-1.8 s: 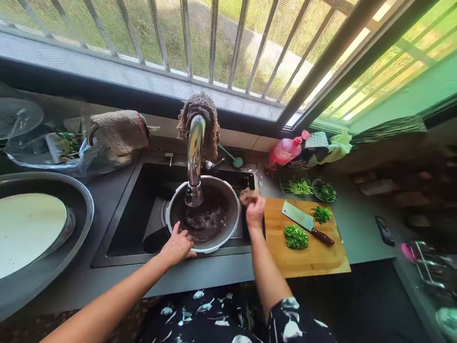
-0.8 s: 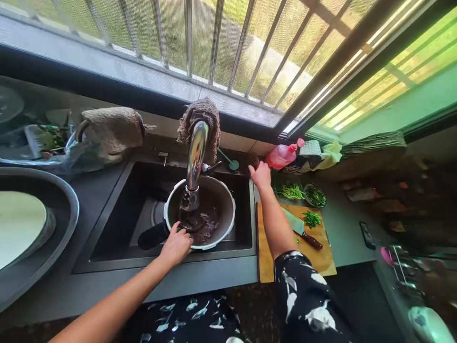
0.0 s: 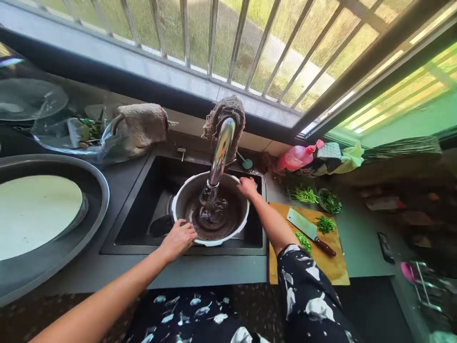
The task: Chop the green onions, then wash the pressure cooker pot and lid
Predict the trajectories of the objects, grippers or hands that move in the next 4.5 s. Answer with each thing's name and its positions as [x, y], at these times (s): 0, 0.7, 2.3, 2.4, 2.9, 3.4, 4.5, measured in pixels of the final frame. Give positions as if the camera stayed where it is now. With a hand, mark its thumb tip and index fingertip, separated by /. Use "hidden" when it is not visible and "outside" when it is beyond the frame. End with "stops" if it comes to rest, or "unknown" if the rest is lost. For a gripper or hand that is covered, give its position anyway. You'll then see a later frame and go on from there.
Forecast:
metal pressure cooker pot: [211, 209] [239, 222] [243, 229] [236, 230] [221, 225] [220, 227] [193, 227]
left hand: [192, 239]/[192, 244] [210, 247]/[209, 252] [216, 256]/[210, 258] [213, 261]/[205, 263] [206, 174]/[211, 175] [227, 164]/[226, 167] [143, 225]/[122, 242]
right hand: [237, 188]/[238, 186] [260, 177]/[261, 176] [266, 173]/[267, 174] [270, 182]/[270, 182] [262, 200]/[262, 189] [263, 203]/[262, 190] [249, 186]/[244, 187]

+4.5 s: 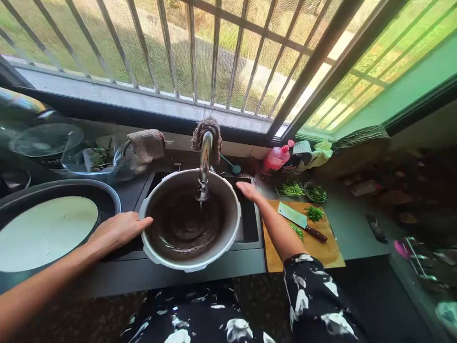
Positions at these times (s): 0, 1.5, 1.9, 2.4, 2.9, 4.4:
left hand: [151, 219]/[136, 233] [157, 213]/[154, 213] [221, 238]/[219, 231] [193, 222]/[191, 233] [197, 197]/[188, 205] [171, 204]/[177, 208]
right hand: [236, 183]/[233, 185] [230, 186]/[230, 187] [222, 189]/[223, 186] [205, 179]/[203, 186] [218, 181]/[215, 183] [192, 181]/[193, 184]

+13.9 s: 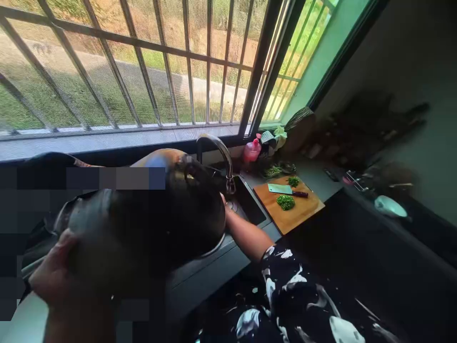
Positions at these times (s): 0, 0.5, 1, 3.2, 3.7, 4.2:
metal pressure cooker pot: [146, 227] [198, 210] [248, 226] hidden outside [448, 333]
shaggy gray-brown dishcloth: hidden hidden [254, 221] hidden hidden outside
left hand: [78, 225]/[100, 210] [172, 212]/[166, 210] [235, 234]/[233, 234] unknown

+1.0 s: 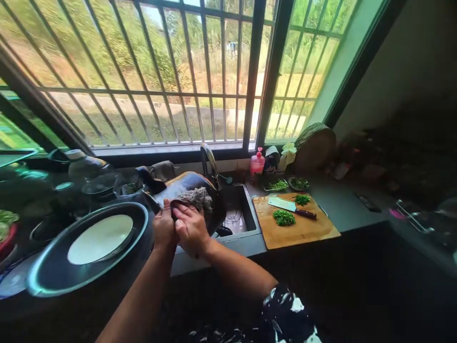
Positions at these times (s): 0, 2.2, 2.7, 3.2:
metal pressure cooker pot: [191, 203] hidden outside outside

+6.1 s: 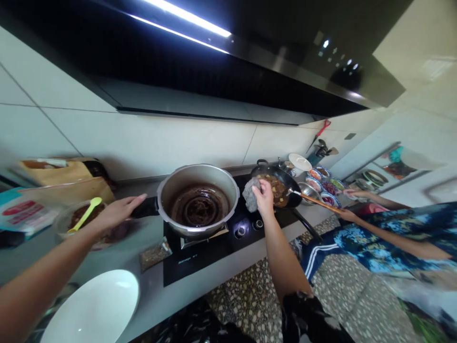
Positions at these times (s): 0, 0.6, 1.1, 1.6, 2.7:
metal pressure cooker pot: [198, 200] [195, 205] [196, 204] [207, 205] hidden
shaggy gray-brown dishcloth: [251, 193] [199, 181] [257, 212] [216, 325] hidden
left hand: [146, 195]/[145, 199] [152, 201]/[146, 203] [142, 212]/[132, 206] outside unknown
right hand: [254, 188]/[258, 182] [200, 188]/[203, 191] [251, 211]/[249, 211] [213, 313]/[205, 317] unknown

